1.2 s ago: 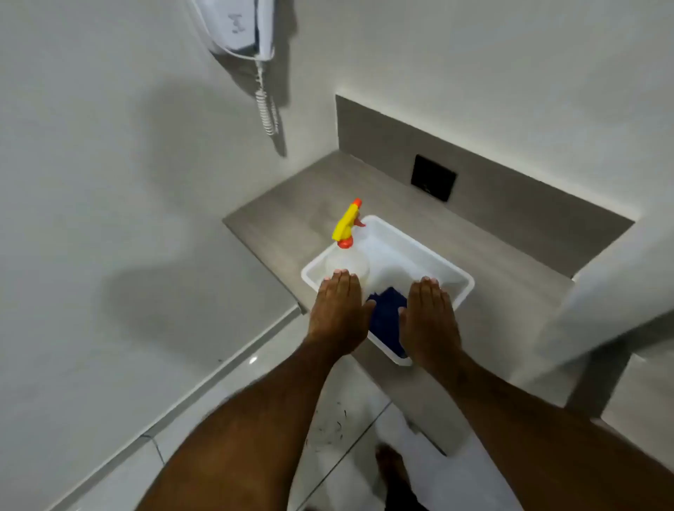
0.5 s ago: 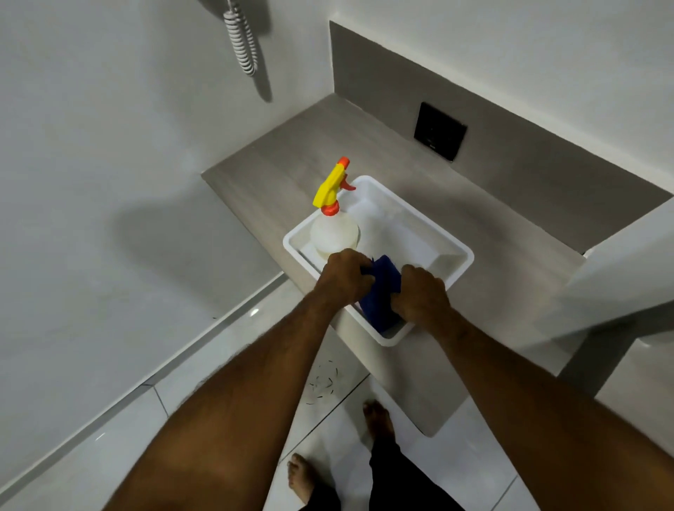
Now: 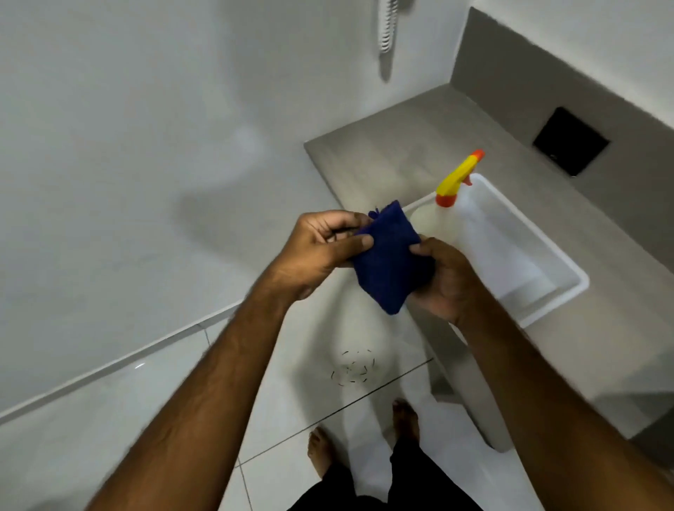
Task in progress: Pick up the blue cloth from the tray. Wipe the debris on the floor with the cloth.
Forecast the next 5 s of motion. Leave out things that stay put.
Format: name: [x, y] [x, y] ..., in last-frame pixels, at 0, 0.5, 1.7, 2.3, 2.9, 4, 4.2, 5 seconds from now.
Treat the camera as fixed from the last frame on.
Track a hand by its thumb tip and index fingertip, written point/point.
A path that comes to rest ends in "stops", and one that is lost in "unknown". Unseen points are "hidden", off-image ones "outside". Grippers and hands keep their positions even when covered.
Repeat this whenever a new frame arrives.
blue cloth: [391, 257] [332, 326] [354, 358] [333, 359] [338, 387] [391, 346] [358, 353] [344, 359]
left hand: [367, 241]/[374, 227] [313, 326]/[314, 323] [328, 406]/[307, 366] [329, 405]/[308, 365] [330, 403]/[310, 363] [322, 404]/[300, 368] [323, 403]/[301, 368] [311, 413]/[289, 379]
right hand: [405, 251]/[382, 231] [335, 322]/[340, 314] [346, 366]/[357, 353] [330, 374]/[327, 356] [339, 398]/[330, 380] [387, 355]/[395, 340] [351, 361]/[362, 350] [336, 364]/[349, 356]

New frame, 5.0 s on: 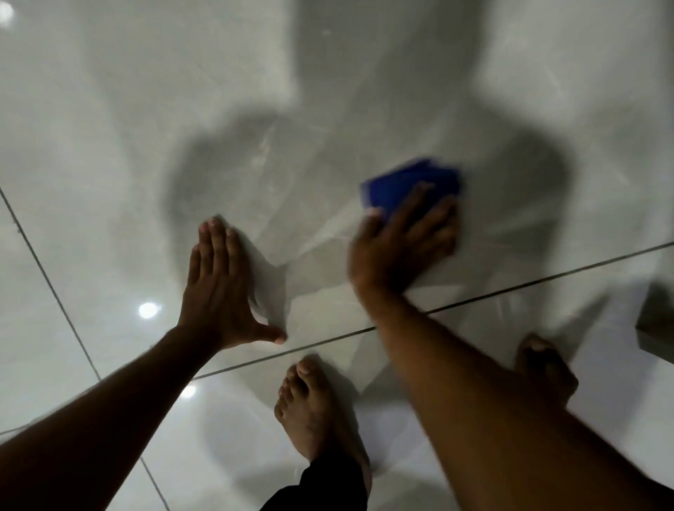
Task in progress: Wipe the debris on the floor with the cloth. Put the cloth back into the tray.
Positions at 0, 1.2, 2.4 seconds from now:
blue cloth: [411, 196] [204, 369] hidden
left hand: [293, 340]/[231, 230] [142, 431]/[99, 422] unknown
right hand: [382, 210]/[425, 191] [229, 377]/[220, 345] unknown

